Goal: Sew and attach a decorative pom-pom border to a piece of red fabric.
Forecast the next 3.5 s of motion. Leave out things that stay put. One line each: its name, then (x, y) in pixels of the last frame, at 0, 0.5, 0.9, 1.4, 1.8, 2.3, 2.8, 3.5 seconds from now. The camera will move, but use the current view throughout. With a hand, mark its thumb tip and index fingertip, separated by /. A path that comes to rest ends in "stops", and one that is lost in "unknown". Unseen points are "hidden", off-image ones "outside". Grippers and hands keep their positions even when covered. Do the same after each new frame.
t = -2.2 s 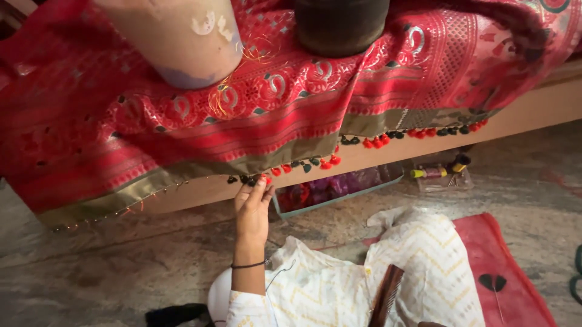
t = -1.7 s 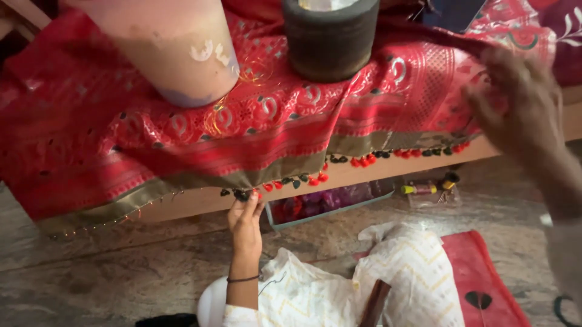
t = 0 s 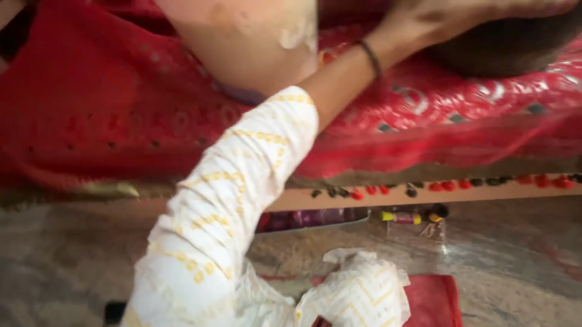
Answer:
red saree with gold border and tassels: (332, 132) (332, 132) (320, 127) (310, 111) (293, 105) (303, 116) (279, 139) (225, 135)
plastic container with pink lid: (250, 38) (250, 38) (250, 38) (250, 38) (250, 38) (437, 32) (267, 41) (224, 60)

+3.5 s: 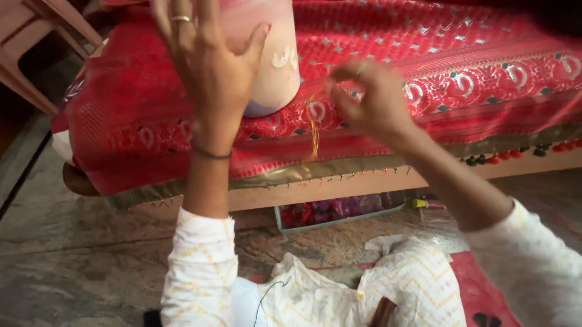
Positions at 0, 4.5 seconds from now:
plastic container with pink lid: (264, 55) (208, 54)
left hand: (264, 21)/outside (231, 194)/(228, 189)
right hand: (319, 90)/(326, 80) (459, 106)/(462, 109)

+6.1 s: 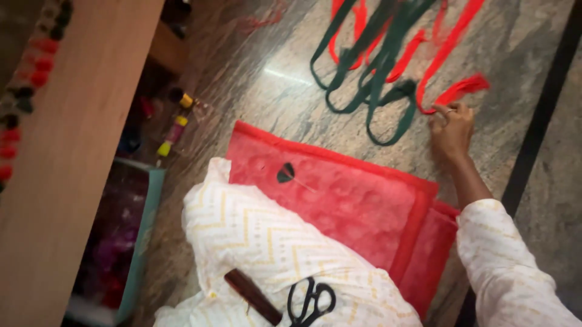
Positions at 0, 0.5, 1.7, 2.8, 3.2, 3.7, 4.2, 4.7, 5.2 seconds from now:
red thread bundle: (432, 77) (438, 82) (351, 186) outside outside outside outside outside outside
right hand: (430, 118)/(429, 110) (443, 119)/(450, 108) (401, 118)/(408, 111) (200, 295)/(201, 295) (204, 299)/(200, 300) (221, 290)/(216, 290) (242, 299)/(240, 300) (210, 292)/(206, 292) outside

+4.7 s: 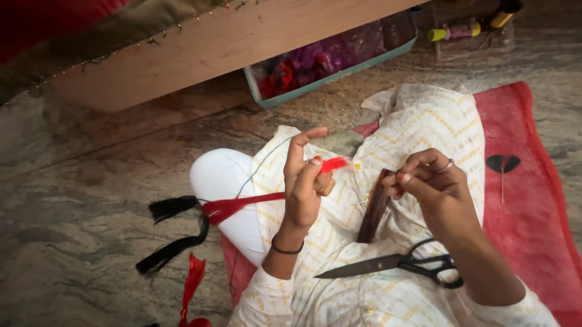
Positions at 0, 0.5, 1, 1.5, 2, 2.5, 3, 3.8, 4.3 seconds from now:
red thread bundle: (259, 198) (268, 203) (272, 204) (286, 200) (286, 201) (277, 208) stops
long metal needle: hidden (393, 134) (368, 140) (382, 140) (397, 140) (412, 140) (441, 176) (404, 173) (402, 175)
left hand: (318, 159)/(326, 133) (332, 166)/(335, 135) (339, 164)/(343, 137) (352, 151)/(356, 128) (381, 198)/(376, 180) (367, 185)/(366, 176) (369, 180)/(373, 169) (366, 173)/(369, 168) (365, 171)/(368, 167)
right hand: (401, 179)/(402, 176) (377, 166)/(367, 153) (366, 169)/(360, 171) (391, 162)/(382, 137) (383, 190)/(377, 192) (420, 169)/(402, 161) (451, 200)/(444, 195) (399, 171)/(398, 170) (395, 172)/(398, 176)

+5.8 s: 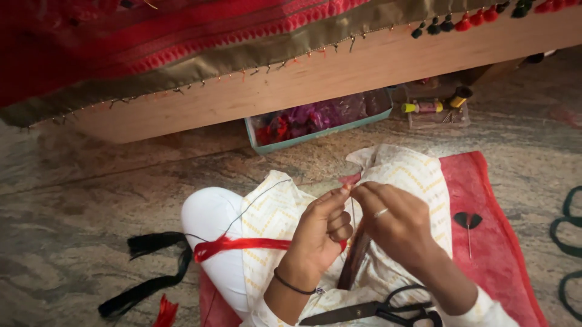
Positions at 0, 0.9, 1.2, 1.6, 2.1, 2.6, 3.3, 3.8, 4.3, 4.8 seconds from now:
red thread bundle: (264, 243) (266, 244) (257, 246) (252, 247) (269, 240) (271, 226) (260, 222) (258, 215) (344, 111) (366, 115)
long metal needle: (353, 211) hidden hidden (356, 199) (363, 190) (354, 185) (342, 177) (345, 154) (357, 105) (375, 40)
left hand: (345, 189)/(348, 192) (353, 195)/(354, 192) (350, 190)/(356, 196) (364, 208)/(350, 190) (355, 179)/(356, 185) (348, 186)/(335, 176) (318, 182)/(316, 178) (322, 185)/(319, 185) (323, 172)/(331, 164) (359, 165)/(368, 159)
right hand: (361, 200)/(356, 187) (368, 199)/(362, 192) (366, 193)/(359, 188) (364, 191)/(360, 193) (371, 191)/(363, 192) (358, 193)/(354, 189) (352, 184)/(349, 179) (350, 169)/(348, 155) (379, 114)/(372, 99) (396, 51)/(408, 55)

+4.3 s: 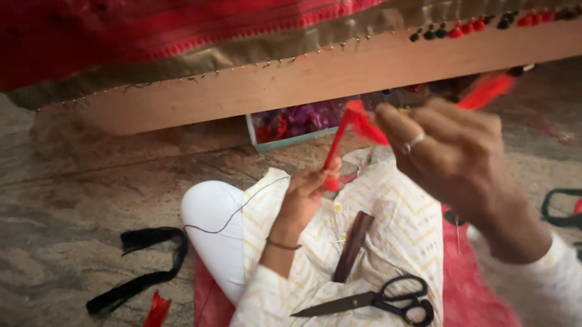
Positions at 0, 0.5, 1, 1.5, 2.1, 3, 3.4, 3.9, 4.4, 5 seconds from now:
red thread bundle: (350, 118) (371, 123) (380, 127) (396, 158) (409, 182) (489, 106) (474, 193) (434, 205) (430, 204) (414, 201)
long metal needle: (368, 113) (394, 54) (395, 98) (415, 115) (454, 77) (563, 21) (439, 189) (411, 194) (385, 200) (363, 198)
brown comb: (353, 247) (353, 247) (353, 247) (353, 247) (353, 247) (366, 253) (510, 188) (434, 199) (516, 169) (501, 154)
left hand: (324, 176)/(331, 169) (358, 171)/(367, 166) (334, 129)/(338, 105) (394, 125)/(405, 111) (416, 128)/(414, 113) (552, 43)/(564, 36) (438, 197)/(441, 202) (398, 215)/(403, 218) (383, 210)/(387, 212) (362, 207)/(368, 208)
right hand: (388, 123)/(383, 108) (412, 65)/(423, 70) (415, 91)/(417, 87) (428, 105)/(427, 97) (442, 91)/(444, 86) (362, 252)/(360, 248) (489, 223)/(484, 218) (473, 210)/(472, 196) (489, 194)/(487, 184) (483, 186)/(484, 172)

